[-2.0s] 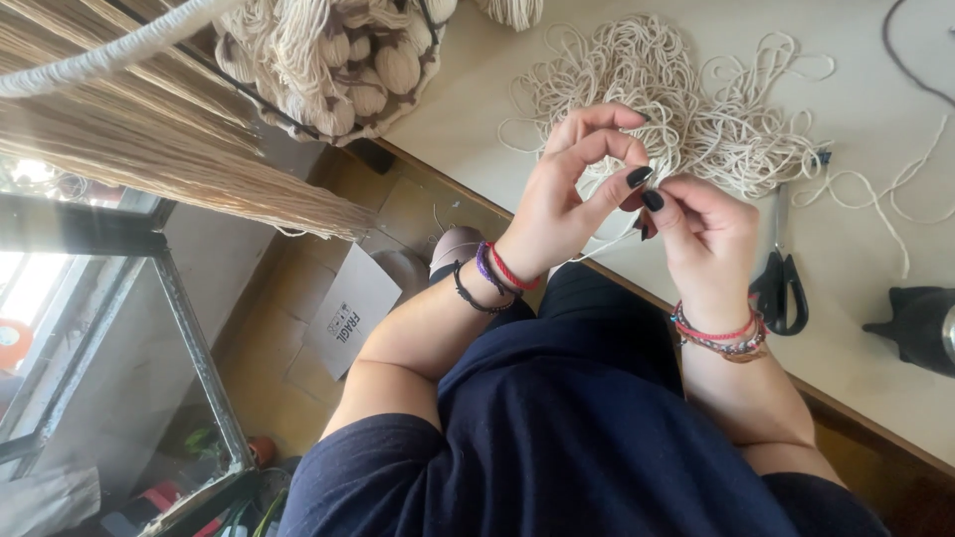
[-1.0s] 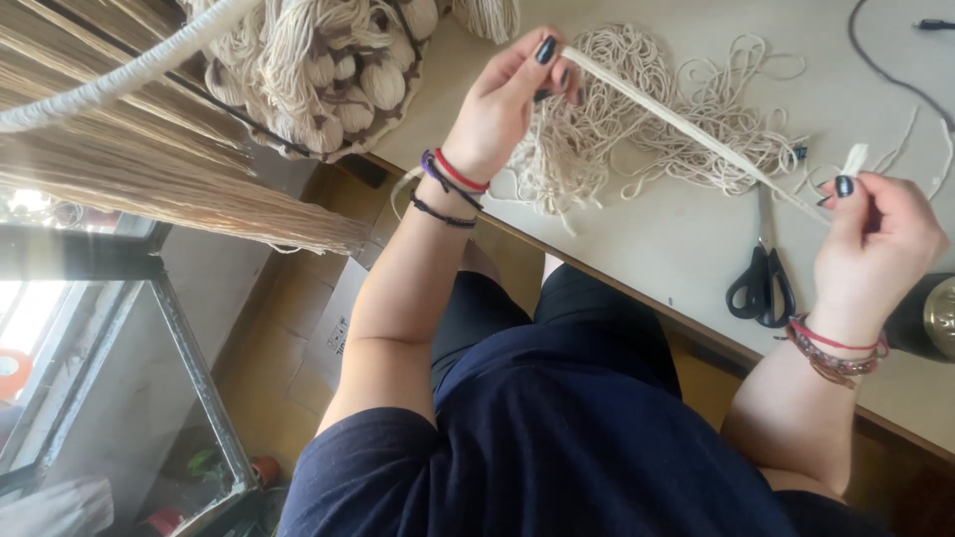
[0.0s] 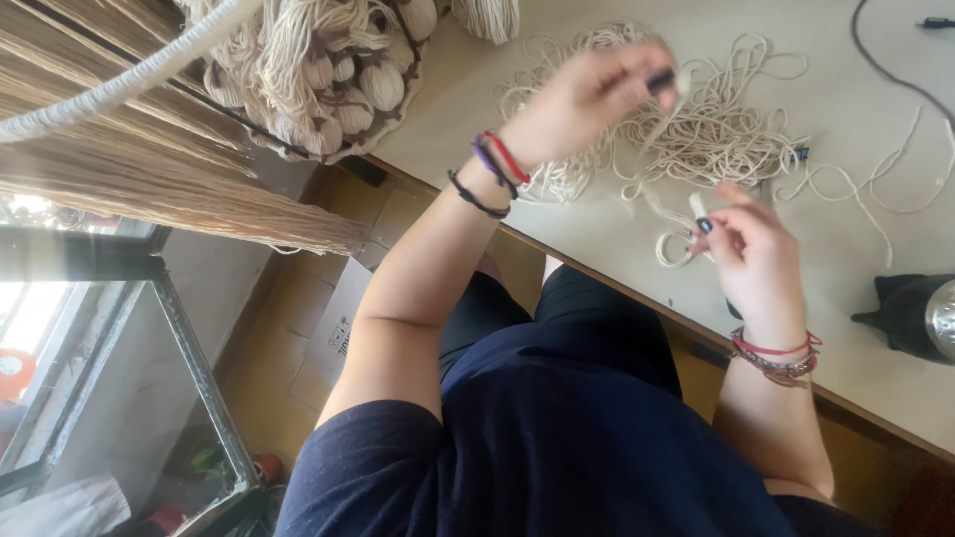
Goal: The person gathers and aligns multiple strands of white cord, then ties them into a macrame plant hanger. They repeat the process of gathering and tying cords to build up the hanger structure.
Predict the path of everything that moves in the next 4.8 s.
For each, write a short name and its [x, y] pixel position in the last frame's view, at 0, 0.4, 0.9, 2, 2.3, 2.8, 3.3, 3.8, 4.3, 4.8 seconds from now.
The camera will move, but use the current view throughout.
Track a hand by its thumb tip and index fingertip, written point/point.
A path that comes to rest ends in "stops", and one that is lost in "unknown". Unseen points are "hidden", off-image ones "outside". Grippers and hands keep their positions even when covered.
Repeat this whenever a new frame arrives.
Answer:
bundle of white cords: [645, 172] [680, 169] [684, 228] [548, 275] [584, 262] [640, 274] [652, 274] [653, 276] [654, 274] [619, 227]
left hand: [660, 84]/[671, 106] [651, 164]/[627, 168] [574, 100]/[579, 115] [486, 271]/[483, 266] [601, 267]/[601, 246] [588, 187]/[593, 177] [597, 171]/[587, 175] [595, 178]/[582, 188] [598, 160]/[590, 159] [603, 135]/[615, 134]
right hand: [714, 227]/[700, 228] [717, 194]/[699, 200] [779, 321]/[758, 341] [613, 260]/[603, 283] [602, 257]/[595, 266] [662, 221]/[648, 229] [684, 219]/[668, 231] [683, 223]/[667, 234] [685, 217]/[669, 229] [649, 152]/[630, 160]

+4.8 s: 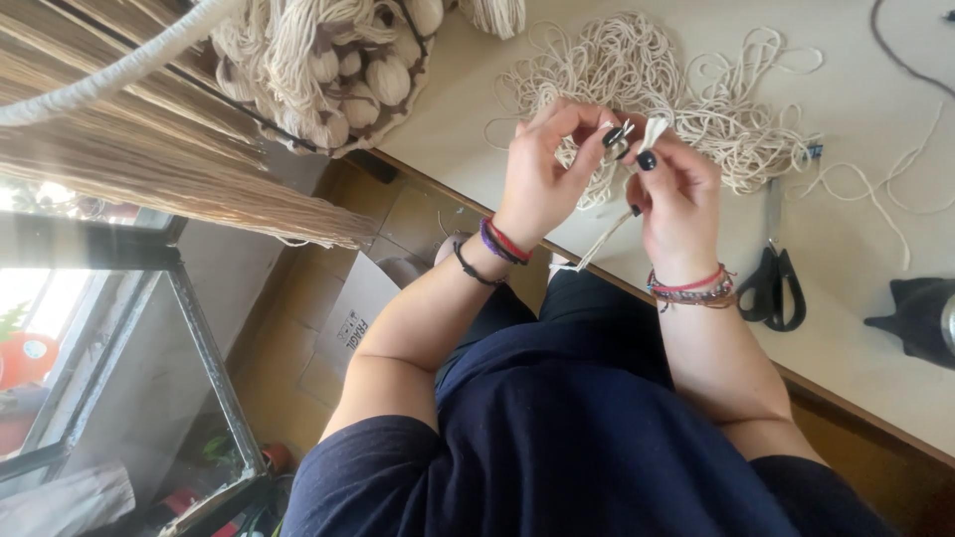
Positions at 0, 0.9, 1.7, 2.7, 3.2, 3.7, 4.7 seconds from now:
bundle of white cords: [615, 227] [605, 218] [608, 221] [649, 274] [638, 270] [664, 301] [604, 285]
single white cord strand: [616, 149] [580, 193] [607, 186] [586, 115] [633, 152] [563, 174] hidden
left hand: [600, 135]/[612, 134] [602, 158]/[603, 141] [607, 159]/[639, 136] [513, 72]/[526, 97] [595, 119]/[611, 129] [414, 105]/[440, 98] [612, 240]/[617, 234]
right hand: [645, 152]/[627, 160] [633, 148]/[619, 160] [642, 156]/[631, 173] [693, 211]/[684, 211] [672, 213]/[660, 211] [740, 273]/[729, 267] [626, 244]/[622, 255]

